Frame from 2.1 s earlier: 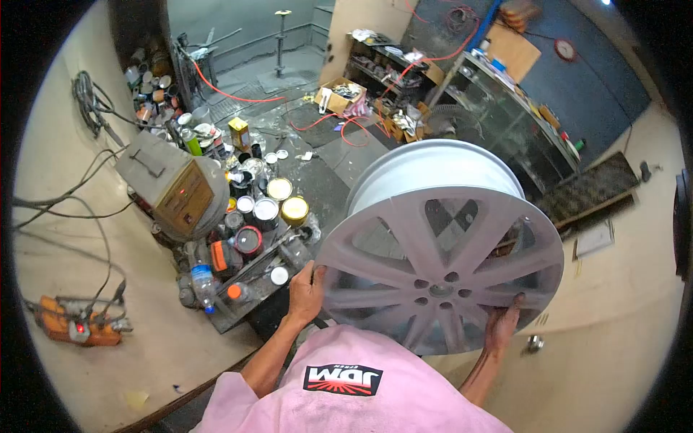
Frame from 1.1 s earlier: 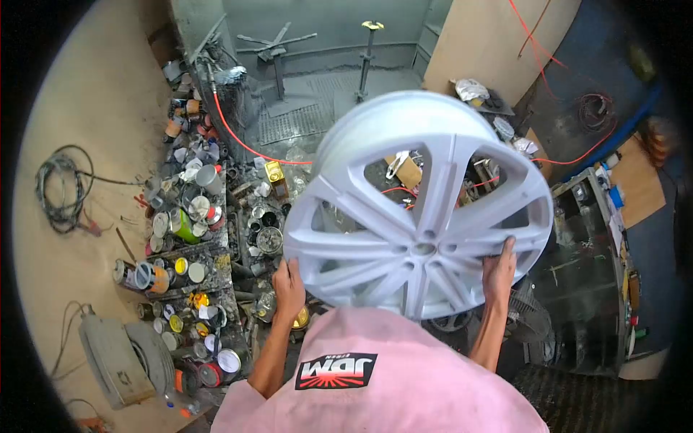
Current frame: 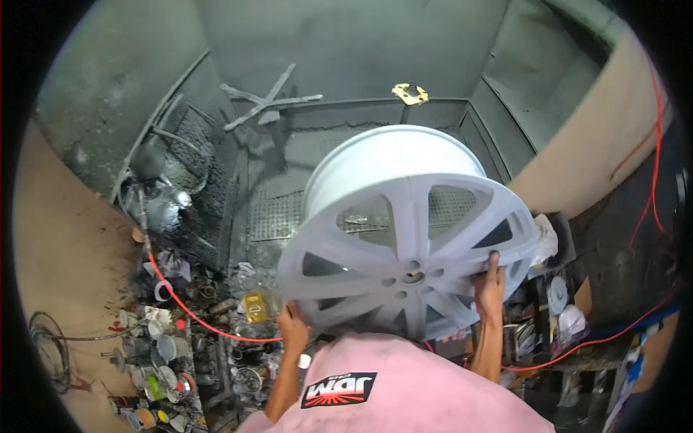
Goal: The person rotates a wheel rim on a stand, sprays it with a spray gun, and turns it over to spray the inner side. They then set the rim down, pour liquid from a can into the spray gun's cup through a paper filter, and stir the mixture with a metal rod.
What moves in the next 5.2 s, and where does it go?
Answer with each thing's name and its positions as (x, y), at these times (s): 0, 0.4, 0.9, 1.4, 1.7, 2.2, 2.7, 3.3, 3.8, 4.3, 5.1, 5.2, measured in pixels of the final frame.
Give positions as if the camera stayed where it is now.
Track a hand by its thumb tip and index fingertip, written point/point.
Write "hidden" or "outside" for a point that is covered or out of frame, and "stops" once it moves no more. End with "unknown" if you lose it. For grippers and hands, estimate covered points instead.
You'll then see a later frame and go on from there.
white alloy wheel rim: (410, 255) (404, 181) (412, 135) (421, 133) (420, 128) (429, 129) (403, 98) (409, 92) stops
metal spray gun with cup and red hose: (146, 173) (146, 173) (146, 173) (146, 173) (146, 173) (146, 173) (140, 195) (175, 123) (337, 24) (419, 9) (433, 36) (435, 44)
left hand: (292, 296)/(294, 293) (294, 199)/(296, 204) (332, 128)/(331, 139) (352, 83)/(347, 96) (352, 81)/(348, 92) (250, 122)/(248, 132) (145, 217)/(134, 219) (176, 148)/(171, 154) (336, 64)/(331, 61) (428, 44)/(427, 44) (441, 73)/(441, 75) (434, 77)/(434, 79)
right hand: (500, 251)/(490, 244) (478, 147)/(469, 156) (464, 98)/(459, 111) (449, 92)/(447, 98) (448, 91)/(446, 98) (456, 83)/(460, 92) (367, 65)/(368, 69) (273, 86)/(274, 84) (329, 43)/(335, 34) (415, 15)/(414, 18) (428, 45)/(429, 47) (432, 53)/(433, 55)

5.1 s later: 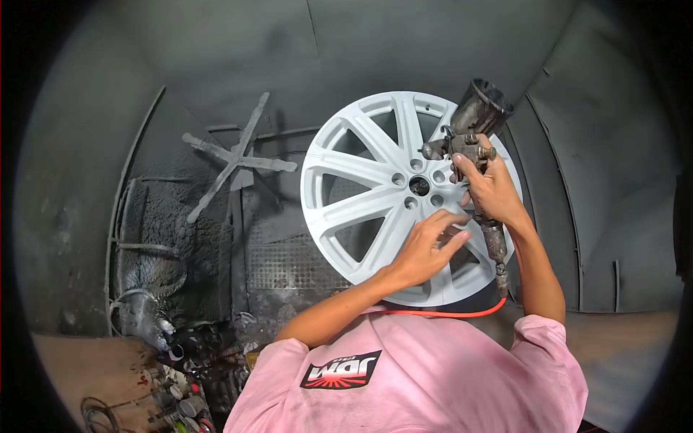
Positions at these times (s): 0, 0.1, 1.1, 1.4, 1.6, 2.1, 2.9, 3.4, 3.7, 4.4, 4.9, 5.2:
metal spray gun with cup and red hose: (472, 143) (473, 148) (375, 118) (434, 90) (504, 122) (505, 304) (363, 328) (392, 315) (417, 307) (445, 185) (391, 245) (372, 261)
left hand: (467, 232)/(467, 222) (452, 232)/(452, 225) (363, 216)/(341, 196) (363, 220)/(345, 196) (361, 221)/(344, 195) (356, 221)/(342, 195) (365, 253)/(353, 233) (334, 266)/(337, 259) (360, 284)/(358, 276) (345, 211)/(343, 189) (337, 236)/(335, 224) (344, 264)/(344, 256)
right hand: (457, 152)/(458, 147) (463, 156)/(465, 152) (365, 123)/(369, 127) (419, 89)/(423, 97) (489, 117)/(495, 122) (501, 297)/(505, 293) (376, 314)/(384, 305) (390, 301)/(396, 290) (404, 294)/(407, 281) (433, 181)/(444, 178) (394, 250)/(400, 237) (375, 265)/(381, 254)

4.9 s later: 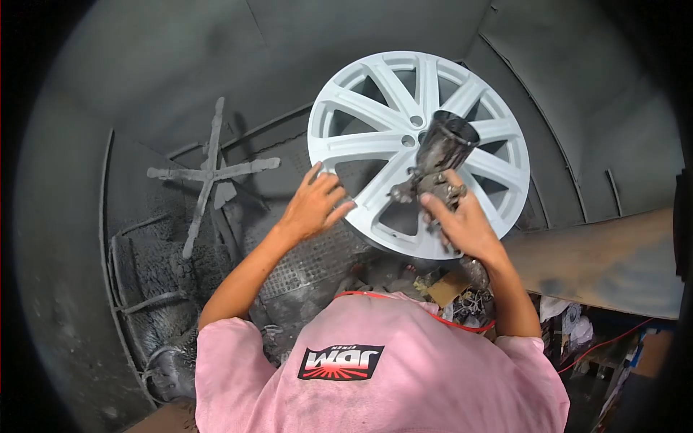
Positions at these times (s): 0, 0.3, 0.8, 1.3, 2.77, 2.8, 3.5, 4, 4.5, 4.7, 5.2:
white alloy wheel rim: (420, 143) (418, 142) (426, 143) (415, 140) (408, 150) (408, 151) (415, 154) (420, 151) (420, 143) (425, 143) (428, 143)
metal spray gun with cup and red hose: (437, 178) (425, 197) (450, 169) (411, 178) (440, 146) (446, 147) (387, 203) (427, 192) (418, 191) stops
left hand: (350, 205)/(343, 192) (367, 233)/(364, 224) (364, 234)/(355, 209) (338, 195)/(330, 189) (354, 233)/(350, 235) (354, 232)/(349, 233) (329, 193)/(333, 181) (342, 196)/(343, 188) (336, 185)/(336, 181) (343, 188)/(343, 182) (342, 182)/(342, 176)
right hand: (427, 197)/(428, 183) (412, 218)/(413, 205) (436, 180)/(443, 173) (398, 193)/(402, 184) (423, 158)/(432, 154) (429, 154)/(438, 152) (376, 223)/(379, 209) (413, 209)/(417, 201) (404, 208)/(410, 199) stops

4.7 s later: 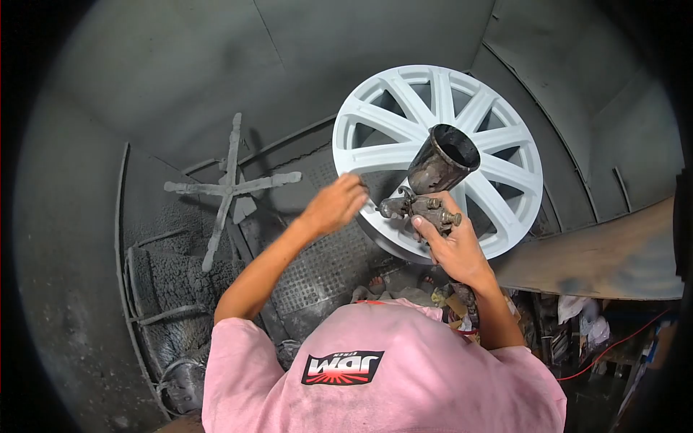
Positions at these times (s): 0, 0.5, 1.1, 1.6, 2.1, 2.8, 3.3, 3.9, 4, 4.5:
white alloy wheel rim: (439, 149) (441, 149) (431, 147) (433, 154) (434, 162) (440, 194) (447, 210) (450, 221) (454, 214) (464, 239)
metal spray gun with cup and red hose: (429, 199) (433, 198) (432, 198) (452, 180) (432, 212) (434, 258) (432, 278) (435, 283) (437, 283) (449, 299)
left hand: (361, 198)/(361, 192) (360, 192)/(360, 185) (359, 214)/(365, 199) (367, 227)/(357, 197) (360, 202)/(352, 194) (352, 228)/(345, 220) (354, 249)/(350, 244) (354, 262)/(356, 254) (356, 255)/(356, 246) (377, 269)/(383, 252)
right hand: (418, 218)/(421, 207) (422, 214)/(425, 206) (421, 216)/(423, 208) (437, 192)/(443, 187) (419, 228)/(423, 221) (417, 279)/(424, 265) (416, 297)/(423, 283) (421, 303)/(426, 289) (423, 303)/(428, 290) (434, 317)/(439, 302)

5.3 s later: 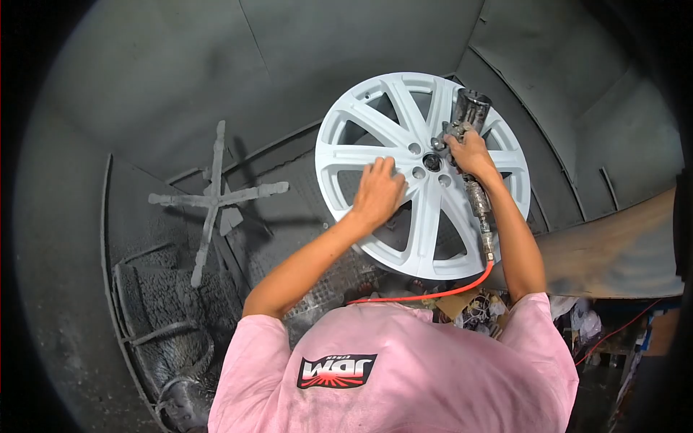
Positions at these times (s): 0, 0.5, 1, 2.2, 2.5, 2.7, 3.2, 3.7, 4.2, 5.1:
white alloy wheel rim: (428, 165) (426, 163) (422, 164) (442, 171) (454, 177) (462, 183) (471, 175) (482, 186) (488, 183) (513, 204)
metal spray gun with cup and red hose: (461, 130) (457, 148) (384, 84) (503, 226) (483, 237) (498, 242) (498, 242) (532, 175) (517, 157) (515, 218)
left hand: (404, 186)/(402, 173) (379, 168)/(358, 143) (382, 171)/(353, 151) (399, 215)/(376, 193) (395, 240)/(379, 224) (430, 268)/(419, 261) (422, 222)/(418, 185) (465, 210)/(468, 189) (486, 196)/(476, 183) (525, 272)/(514, 253)
right hand: (447, 133)/(454, 131) (447, 150)/(451, 148) (372, 88)/(378, 99) (496, 240)/(496, 236) (478, 255)/(476, 245) (492, 262)/(489, 250) (492, 262)/(488, 251) (525, 183)/(527, 177) (517, 166)/(511, 158) (522, 229)/(515, 225)

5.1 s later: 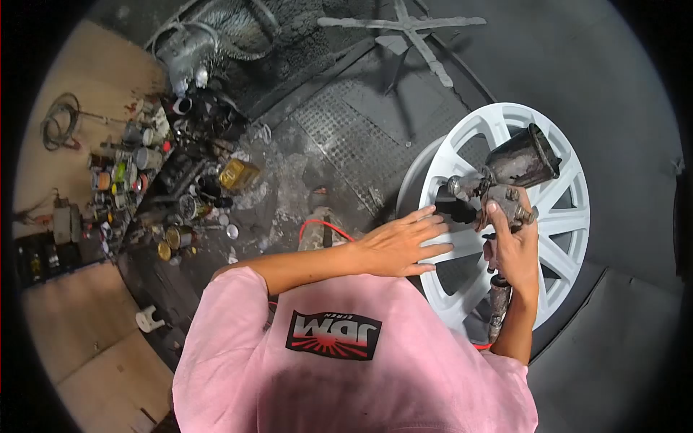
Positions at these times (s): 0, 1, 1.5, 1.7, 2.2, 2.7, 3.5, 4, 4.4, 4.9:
white alloy wheel rim: (500, 222) (503, 230) (518, 253) (518, 256) (497, 207) (499, 201) (506, 233) (505, 247) (503, 250) (503, 242)
metal spray gun with cup and red hose: (500, 188) (372, 291) (395, 361) (403, 357) (419, 342) (404, 338) (407, 329) (414, 351) (397, 339) (418, 346)
left hand: (431, 265)/(450, 242) (406, 214)/(388, 238) (447, 294)/(436, 299) (435, 263)/(426, 267) (464, 82)/(465, 96) (421, 158)/(424, 153) (428, 175)/(432, 168) (418, 249)/(418, 251) (421, 250)/(417, 261) (411, 229)/(401, 237)
right hand: (492, 199)/(492, 197) (340, 289)/(362, 283) (378, 350)/(395, 351) (389, 344)/(403, 344) (411, 334)/(418, 336) (388, 334)/(401, 332) (383, 328)/(406, 323) (395, 346)/(411, 345) (376, 337)/(394, 332) (406, 338)/(416, 339)

